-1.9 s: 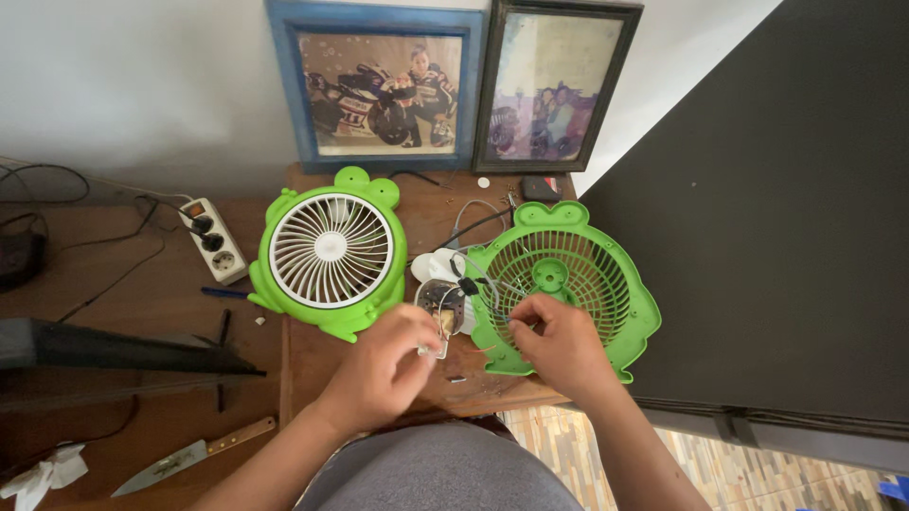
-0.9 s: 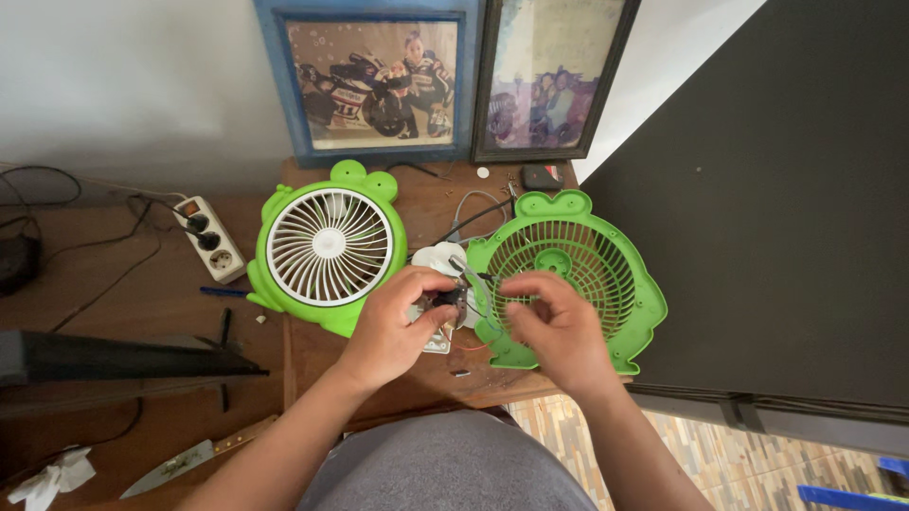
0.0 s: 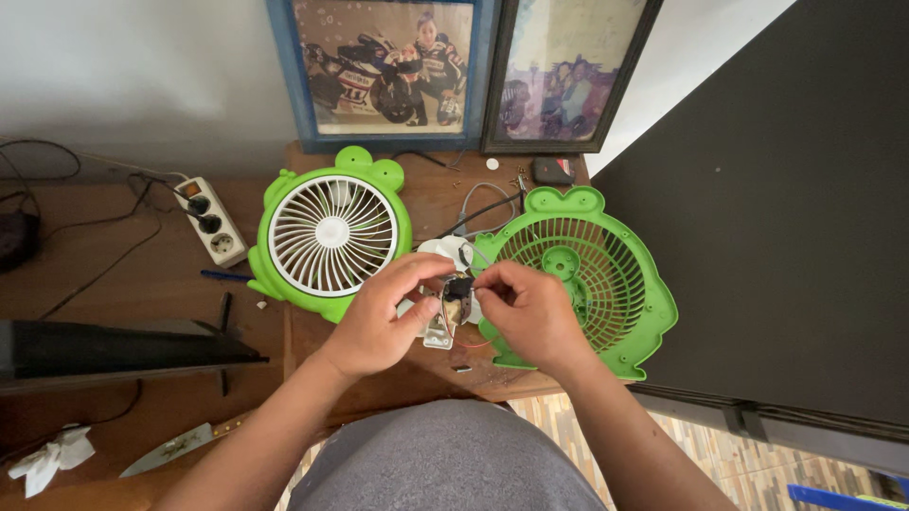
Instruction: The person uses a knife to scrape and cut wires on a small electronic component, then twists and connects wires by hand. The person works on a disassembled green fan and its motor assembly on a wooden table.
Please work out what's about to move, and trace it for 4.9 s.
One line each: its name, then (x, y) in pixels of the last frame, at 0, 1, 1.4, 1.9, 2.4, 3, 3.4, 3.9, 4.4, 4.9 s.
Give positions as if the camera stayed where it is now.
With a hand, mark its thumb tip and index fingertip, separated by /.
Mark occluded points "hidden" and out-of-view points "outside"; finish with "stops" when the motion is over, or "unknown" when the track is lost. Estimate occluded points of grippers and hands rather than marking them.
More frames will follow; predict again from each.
small black electronic component with wires: (457, 288) (459, 293) (458, 291) (457, 290) (447, 303) (436, 325) (435, 331) (433, 335) (428, 324) (417, 324)
left hand: (436, 304)/(450, 266) (466, 301)/(458, 292) (462, 306)/(457, 298) (459, 310)/(460, 271) (453, 327)/(461, 281) (443, 333)/(431, 316) (426, 334)/(421, 329) (443, 343)/(436, 325) (443, 329)/(435, 320) (432, 329)/(423, 322)
right hand: (482, 295)/(479, 289) (476, 294)/(476, 290) (474, 296)/(477, 293) (483, 297)/(483, 292) (476, 311)/(472, 302) (464, 340)/(466, 327) (456, 353)/(460, 340) (457, 337)/(462, 329) (459, 326)/(457, 316) (509, 287)/(500, 272)

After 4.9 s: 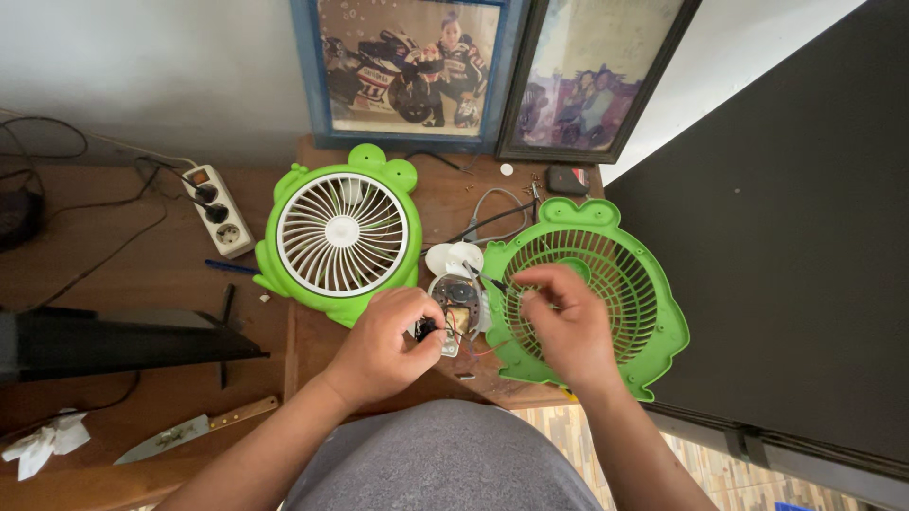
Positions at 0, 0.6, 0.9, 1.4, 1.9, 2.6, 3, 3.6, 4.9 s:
small black electronic component with wires: (425, 328) (424, 322) (432, 312) (432, 320) (432, 329) hidden hidden (430, 336) (436, 312)
left hand: (441, 335)/(432, 327) (446, 329)/(447, 314) (454, 318)/(447, 313) (454, 337)/(455, 322) (440, 315)/(447, 322) (447, 323)/(449, 325) (448, 323)/(448, 325) (439, 319)/(449, 323) (457, 315)/(454, 311)
right hand: (520, 295)/(511, 279) (460, 324)/(461, 314) (457, 324)/(464, 314) (454, 343)/(461, 328) (470, 318)/(461, 314) (464, 329)/(462, 323) (466, 328)/(462, 325) (475, 319)/(465, 313) (463, 314)/(461, 305)

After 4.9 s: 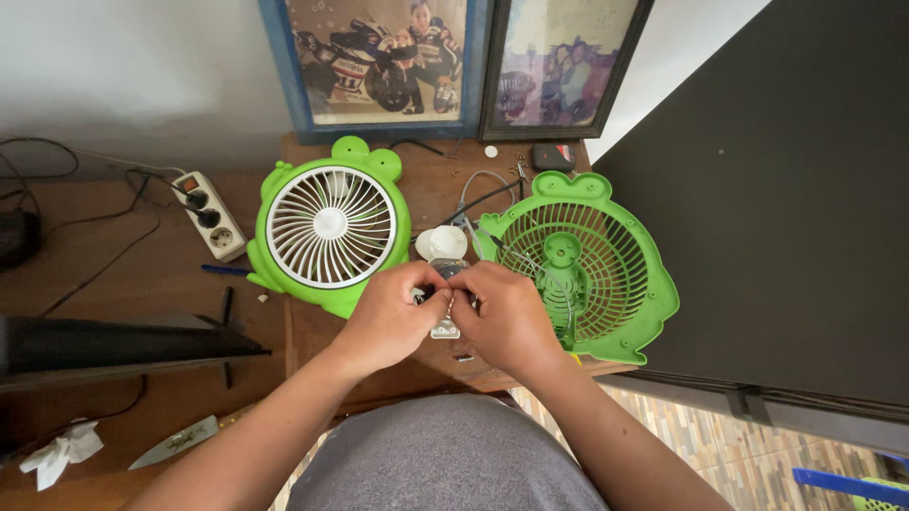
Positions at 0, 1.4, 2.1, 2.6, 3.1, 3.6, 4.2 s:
small black electronic component with wires: (425, 294) (426, 312) (430, 291) (434, 293) (433, 293) (429, 291) (431, 305)
left hand: (447, 295)/(444, 292) (433, 296)/(443, 298) (431, 294)/(447, 280) (429, 287)/(445, 274) (432, 289)/(445, 280) (449, 298)/(448, 292) (441, 283)/(442, 284)
right hand: (451, 294)/(450, 285) (466, 297)/(455, 296) (467, 287)/(461, 287) (468, 286)/(461, 284) (465, 285)/(460, 283) (465, 284)/(460, 278) (595, 407)/(597, 406)

